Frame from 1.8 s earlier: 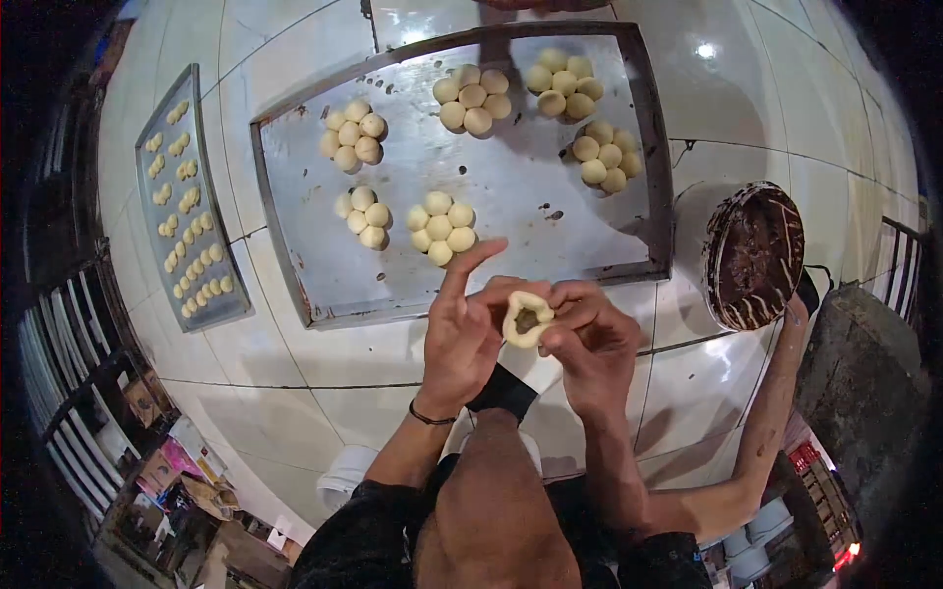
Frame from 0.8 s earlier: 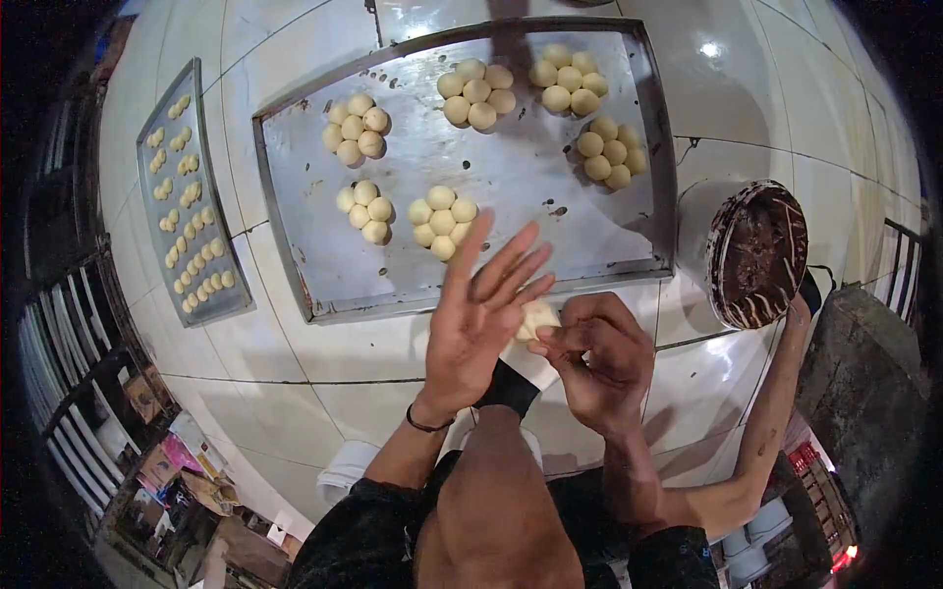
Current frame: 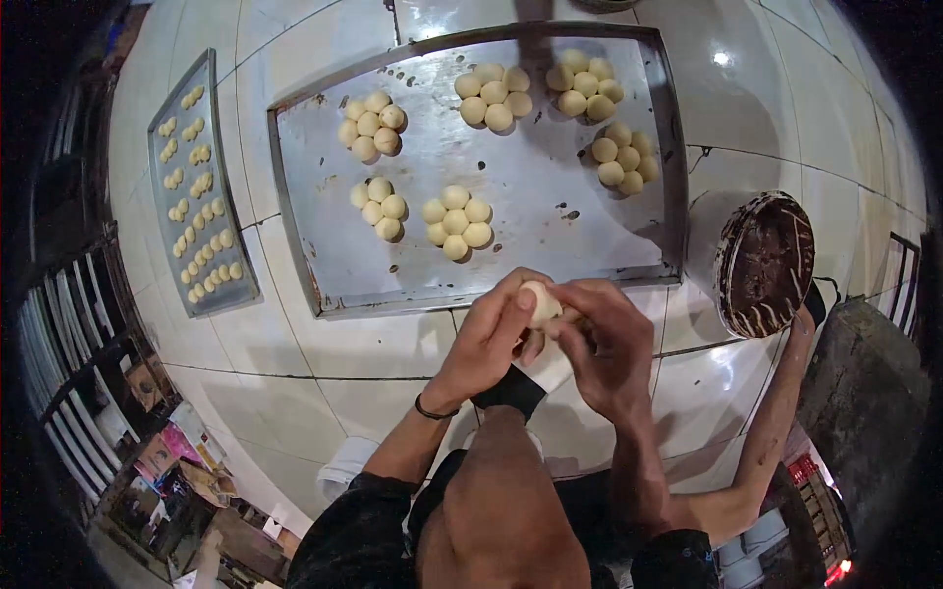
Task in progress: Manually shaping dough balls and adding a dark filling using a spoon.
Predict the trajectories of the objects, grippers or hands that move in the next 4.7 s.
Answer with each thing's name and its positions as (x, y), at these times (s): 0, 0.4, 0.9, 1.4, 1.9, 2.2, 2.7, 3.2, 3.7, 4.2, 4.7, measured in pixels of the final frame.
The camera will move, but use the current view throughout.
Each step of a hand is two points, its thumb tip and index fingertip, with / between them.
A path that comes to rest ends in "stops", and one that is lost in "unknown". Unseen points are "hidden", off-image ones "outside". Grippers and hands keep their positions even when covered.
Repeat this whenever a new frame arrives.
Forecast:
filled dough ball: (539, 303) (540, 292) (349, 254) (347, 242) (345, 229) (345, 229) (345, 229) (345, 229) (345, 229) hidden hidden
flower-shaped dough cluster: (457, 221) (457, 221) (457, 221) (457, 221) (457, 221) (445, 225) (457, 235) (471, 218) (480, 215) stops
flower-shaped dough cluster: (379, 208) (379, 208) (379, 208) (379, 208) (379, 208) (379, 208) (379, 208) (379, 208) (379, 208) (351, 255) (344, 249)
left hand: (535, 304)/(557, 290) (536, 303)/(549, 261) (356, 257)/(343, 240) (377, 245)/(355, 241) (418, 299)/(416, 280) (425, 223)/(423, 194) (388, 247)/(399, 208) (397, 252)/(392, 210) (298, 245)/(310, 214) (291, 306)/(288, 281) (293, 294)/(289, 277)
right hand: (548, 330)/(551, 303) (566, 301)/(566, 285) (580, 321)/(574, 270) (576, 296)/(569, 262) (543, 298)/(546, 278) (495, 217)/(496, 180) (522, 195)/(516, 170) (483, 213)/(474, 182) (388, 232)/(375, 191) (336, 226)/(331, 203) (333, 225)/(329, 208)

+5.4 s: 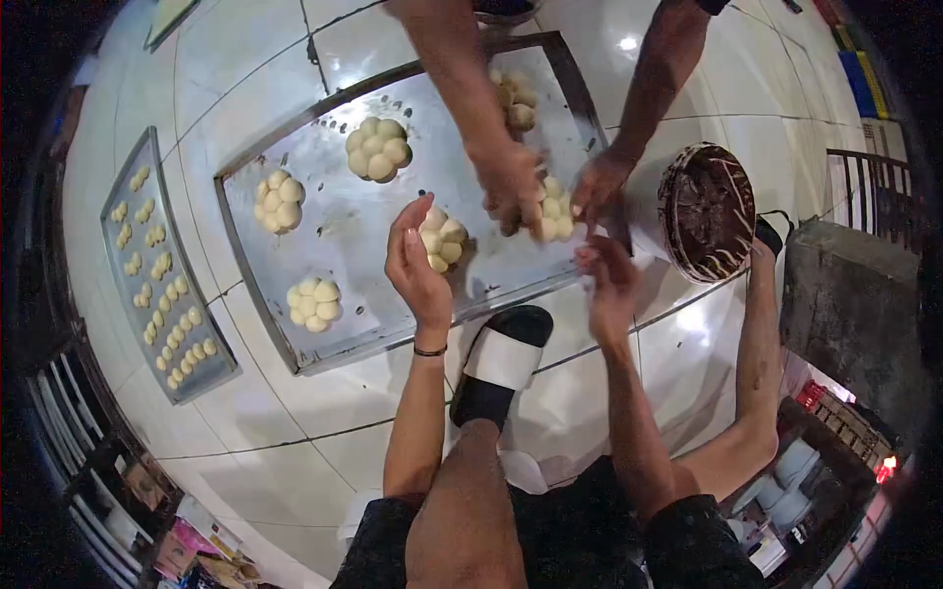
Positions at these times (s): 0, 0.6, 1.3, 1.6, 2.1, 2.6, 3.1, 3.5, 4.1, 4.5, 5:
white bucket of dark sprinkles: (358, 518) (358, 518) (358, 518) (358, 518) (358, 518) (358, 518) (358, 518) (358, 518) (358, 518) (348, 525) (342, 401)
left hand: (416, 230)/(435, 203) (543, 188)/(548, 168) (502, 205)/(517, 184) (458, 265)/(471, 243) (502, 353)/(506, 349) (484, 361)/(497, 362) outside outside outside outside (295, 506)/(292, 479)
right hand: (589, 256)/(585, 240) (587, 185)/(568, 158) (578, 175)/(556, 159) (554, 204)/(564, 159) (572, 353)/(571, 345) outside unknown

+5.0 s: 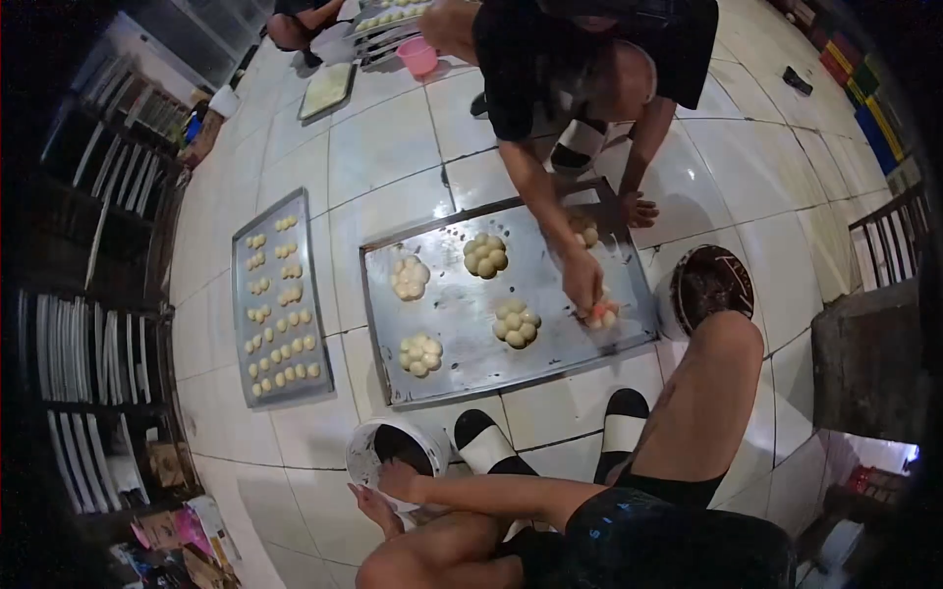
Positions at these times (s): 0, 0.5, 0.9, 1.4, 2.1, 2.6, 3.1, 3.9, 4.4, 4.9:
white bucket of dark sprinkles: (396, 459) (387, 459) (391, 468) (383, 466) (389, 463) (393, 472) (404, 475) (415, 470) (412, 464) (413, 457)
left hand: (348, 485)/(354, 467) (337, 477)/(341, 474) (345, 476)/(359, 477) (329, 487)/(353, 476) (354, 476)/(376, 469) (351, 459)/(369, 453) (343, 476)/(356, 472) (342, 483)/(349, 479) (348, 480)/(353, 476) (357, 476)/(355, 473)
right hand: (376, 485)/(378, 481) (387, 473)/(391, 475) (380, 465)/(380, 472) (486, 382)/(477, 390) (598, 296)/(594, 294) (578, 220)/(574, 217) (474, 244)/(471, 247) (385, 316)/(376, 318) (463, 316)/(456, 325) (469, 333)/(459, 330)

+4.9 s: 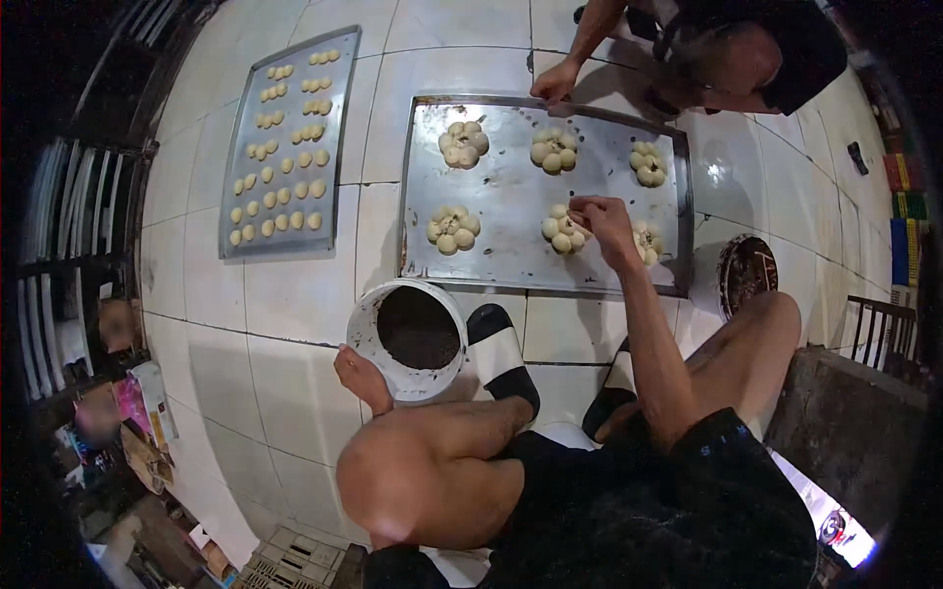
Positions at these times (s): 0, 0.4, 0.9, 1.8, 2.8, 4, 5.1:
white bucket of dark sprinkles: (407, 340) (402, 327) (381, 357) (356, 492) hidden hidden hidden
metal tray of small dough balls: (287, 150) (287, 150) (287, 150) (287, 150) (432, 127) (593, 146) (552, 175)
left hand: (348, 352)/(345, 347) (372, 341)/(371, 341) (336, 427)/(337, 426) (420, 298)/(405, 285) (582, 121)/(581, 97) (646, 230)/(624, 195) (571, 232)/(563, 227)
right hand: (565, 206)/(550, 200) (460, 366)/(449, 351) (598, 367)/(597, 360) (689, 326)/(682, 305) (729, 287)/(724, 262) (776, 360)/(778, 333) (804, 276)/(808, 265)

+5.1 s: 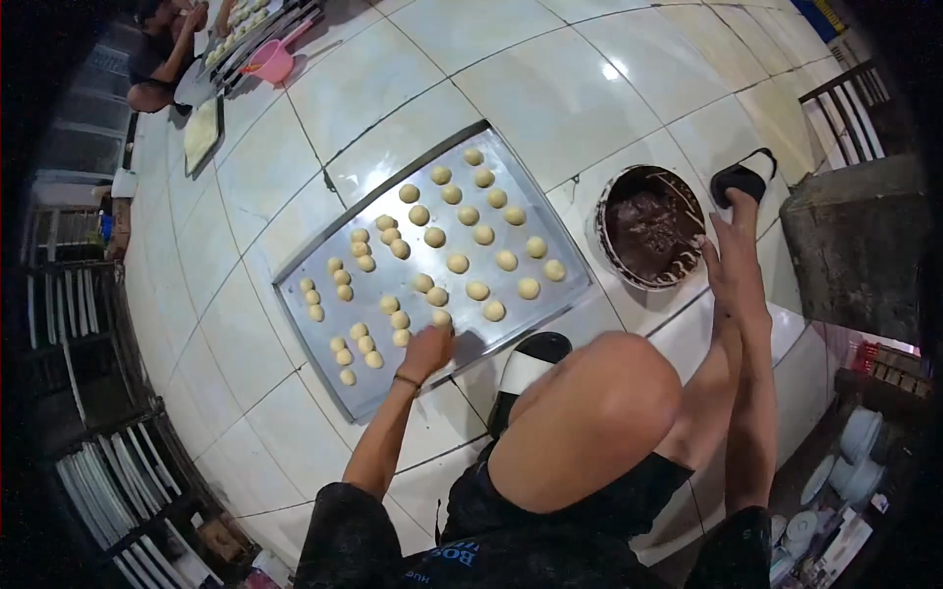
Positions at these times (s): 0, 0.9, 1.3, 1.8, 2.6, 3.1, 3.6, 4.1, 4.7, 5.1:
metal spoon: hidden hidden hidden (663, 273) (569, 264) (696, 286) (648, 266) (579, 243) (575, 284) (703, 305)
dough ball: (441, 320) (464, 235) (485, 292) (529, 264) (532, 243) (484, 147) (469, 151) stops
dough ball: (473, 156) (473, 156) (473, 156) (473, 156) (473, 156) (477, 164) (478, 167) (533, 280) (544, 253) (490, 174)
left hand: (451, 340)/(444, 337) (450, 238)/(451, 226) (482, 295)/(484, 284) (530, 256)/(537, 244) (495, 241)/(525, 240) (455, 142)/(470, 143) (484, 175)/(478, 166) (550, 289)/(554, 280) (494, 246)/(539, 242) (462, 166)/(480, 162)
right hand: (712, 233)/(712, 212) (723, 275)/(723, 264) (648, 304)/(650, 303) (684, 301)/(663, 308) (604, 307)/(586, 280) (695, 333)/(686, 315) (654, 274)/(658, 270) (600, 298)/(591, 292) (610, 325)/(596, 303) (693, 351)/(691, 332)

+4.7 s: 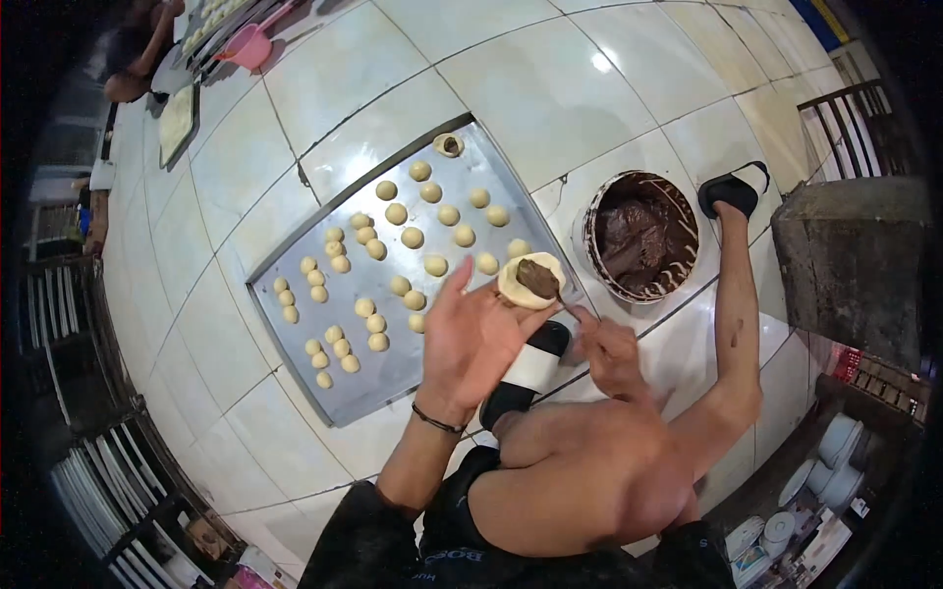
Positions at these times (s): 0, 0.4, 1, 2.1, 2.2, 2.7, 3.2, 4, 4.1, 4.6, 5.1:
metal spoon: (560, 300) (691, 321) (633, 260) (541, 300) (560, 298) (663, 320) (626, 286) (588, 276) (615, 313) (619, 312) (664, 291)
dough ball: (530, 280) (468, 181) (467, 169) stops
dough ball: (479, 197) (479, 197) (449, 185) (513, 282) (521, 273) (472, 194) (463, 196) stops
dough ball: (498, 215) (498, 215) (498, 215) (498, 215) (498, 215) (498, 215) (487, 212) (559, 310) (546, 299) (490, 259) (474, 210)
left hand: (474, 267)/(524, 260) (440, 169)/(459, 165) (465, 202)/(457, 179) (477, 289)/(506, 264) (460, 278)/(489, 258) (464, 176)/(478, 171) (487, 210)/(490, 198) (540, 308)/(559, 297) (510, 294)/(533, 289) (455, 254)/(485, 249) (511, 230)/(497, 218)
right hand: (595, 343)/(582, 321) (680, 368)/(678, 348) (653, 287)/(651, 282) (576, 340)/(562, 312) (586, 342)/(571, 315) (665, 367)/(659, 349) (652, 301)/(654, 300) (597, 323)/(590, 300) (606, 345)/(600, 317) (642, 358)/(631, 335) (675, 309)/(671, 306)

